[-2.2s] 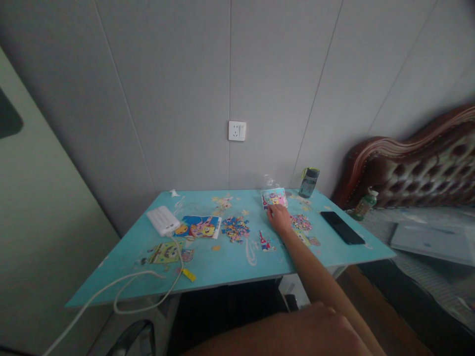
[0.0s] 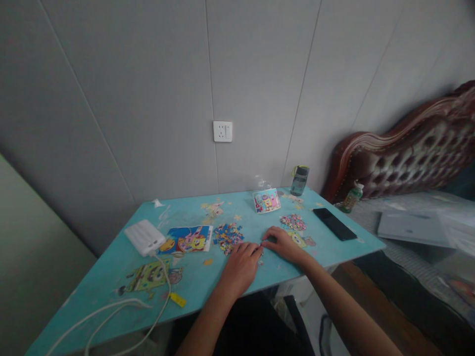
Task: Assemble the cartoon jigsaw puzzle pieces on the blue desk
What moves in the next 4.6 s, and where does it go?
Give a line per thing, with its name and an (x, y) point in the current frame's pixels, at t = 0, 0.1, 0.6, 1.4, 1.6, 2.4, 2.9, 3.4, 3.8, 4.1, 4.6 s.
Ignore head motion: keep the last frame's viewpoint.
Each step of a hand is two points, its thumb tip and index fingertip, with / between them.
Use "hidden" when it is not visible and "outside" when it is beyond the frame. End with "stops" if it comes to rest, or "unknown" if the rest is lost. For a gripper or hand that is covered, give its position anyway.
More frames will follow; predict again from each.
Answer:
pink joined jigsaw section: (261, 251) (261, 251) (261, 250) (259, 248) (259, 248) (260, 249) (259, 249) (263, 239) (264, 234) stops
left hand: (257, 260)/(266, 249) (257, 260)/(266, 249) (255, 258)/(265, 249) (255, 257)/(260, 254) (254, 258)/(260, 255) (254, 255)/(262, 252) (257, 251)/(262, 251) (264, 241)/(267, 237) (264, 229)/(265, 227) (267, 232)/(266, 230) (263, 235)/(264, 226)
right hand: (262, 244)/(263, 240) (263, 244)/(264, 241) (265, 245)/(266, 242) (262, 248)/(260, 245) (262, 249)/(261, 245) (264, 249)/(260, 243) (262, 251)/(262, 251) (267, 236)/(266, 238) (268, 235)/(266, 238) stops

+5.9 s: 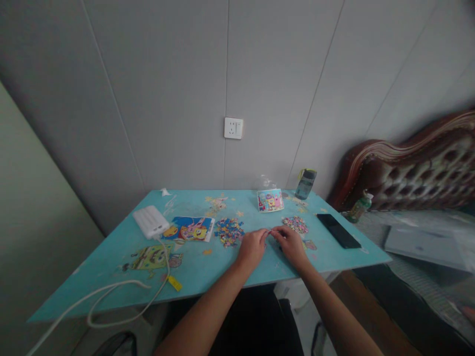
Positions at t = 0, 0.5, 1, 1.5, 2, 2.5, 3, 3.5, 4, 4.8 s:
pink joined jigsaw section: (269, 233) (269, 234) (268, 234) (267, 237) (265, 235) (252, 255) (254, 251) (257, 250) (258, 251) (254, 248)
left hand: (267, 234)/(272, 235) (268, 235)/(273, 234) (268, 239)/(268, 225) (268, 241)/(267, 224) (267, 239)/(264, 222) (244, 254)/(249, 255) (250, 260)/(256, 256) (253, 261)/(257, 259) (253, 261)/(257, 258) (203, 252)/(207, 246)
right hand: (272, 232)/(272, 232) (275, 231)/(274, 232) (273, 234)/(266, 230) (270, 236)/(268, 231) (272, 233)/(266, 230) (289, 220)/(287, 222) (264, 244)/(262, 239) (266, 249)/(265, 248) (264, 256)/(261, 249) (255, 252)/(253, 249)

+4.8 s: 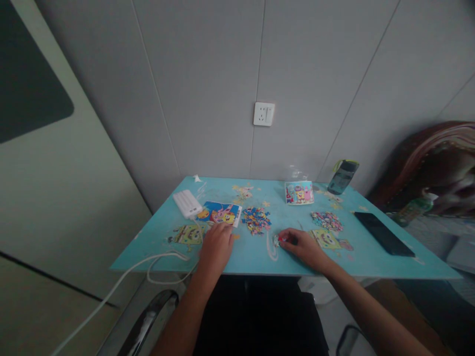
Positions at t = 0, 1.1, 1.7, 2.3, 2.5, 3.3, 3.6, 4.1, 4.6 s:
pink joined jigsaw section: (281, 238) (283, 232) (276, 234) (319, 214) hidden hidden hidden hidden hidden
left hand: (232, 235)/(235, 230) (273, 241)/(277, 240) (273, 232)/(276, 227) (275, 235)/(280, 237) (276, 236)/(281, 238) (224, 243)/(230, 243) (227, 247)/(238, 237) (245, 243)/(252, 234) (247, 243)/(248, 226)
right hand: (283, 242)/(280, 239) (284, 233)/(282, 231) (280, 237)/(276, 233) (318, 213)/(317, 214) (327, 213)/(326, 215) (329, 213)/(329, 220) (334, 212)/(329, 216) (313, 220)/(310, 221) (261, 238)/(258, 220)

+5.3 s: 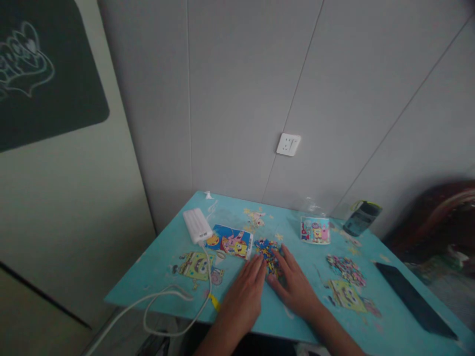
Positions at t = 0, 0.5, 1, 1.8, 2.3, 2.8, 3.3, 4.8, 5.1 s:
pile of blue jigsaw pieces: (268, 255) (268, 258) (266, 256) (267, 260) (266, 258) (273, 264) stops
left hand: (250, 288)/(268, 264) (254, 287)/(267, 260) (258, 285)/(265, 258) (259, 287)/(267, 269) (266, 289)/(268, 272) (266, 287)/(266, 280) (265, 283)/(255, 260) (260, 288)/(260, 269) (260, 287)/(260, 270)
right hand: (272, 280)/(273, 252) (273, 280)/(273, 253) (269, 275)/(264, 250) (267, 266)/(257, 259) (265, 265)/(256, 253) (277, 249)/(271, 243) (289, 246)/(283, 248) (283, 261)/(282, 254) (288, 255)/(284, 249)

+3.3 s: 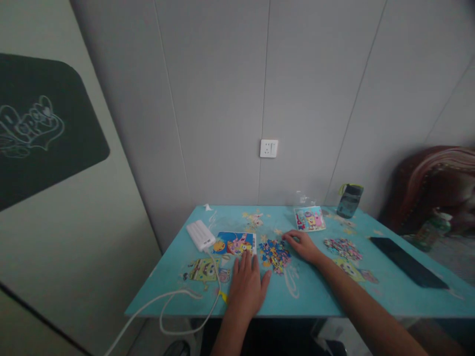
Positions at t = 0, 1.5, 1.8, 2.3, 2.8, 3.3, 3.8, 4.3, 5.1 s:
right hand: (286, 235)/(283, 239) (283, 250)/(282, 244) (287, 244)/(283, 239) (272, 255)/(266, 243) (273, 254)/(266, 242) (282, 247)/(276, 237) (279, 252)/(275, 252) (283, 245)/(280, 245) (285, 245)/(281, 246)

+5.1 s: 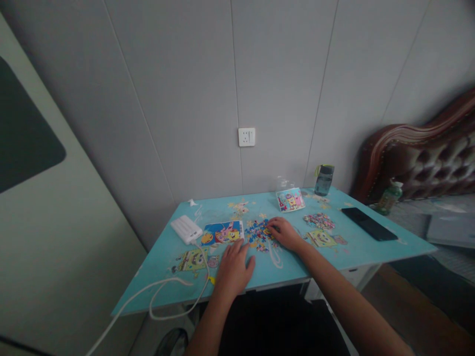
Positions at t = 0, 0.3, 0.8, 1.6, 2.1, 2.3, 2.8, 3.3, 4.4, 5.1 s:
left hand: (252, 257)/(250, 245) (251, 257)/(250, 245) (251, 257)/(251, 245) (249, 256)/(250, 242) (278, 262)/(278, 266) (265, 252)/(267, 245) (267, 255)/(267, 243) (262, 254)/(266, 240) (264, 254)/(263, 240) (266, 253)/(261, 236)

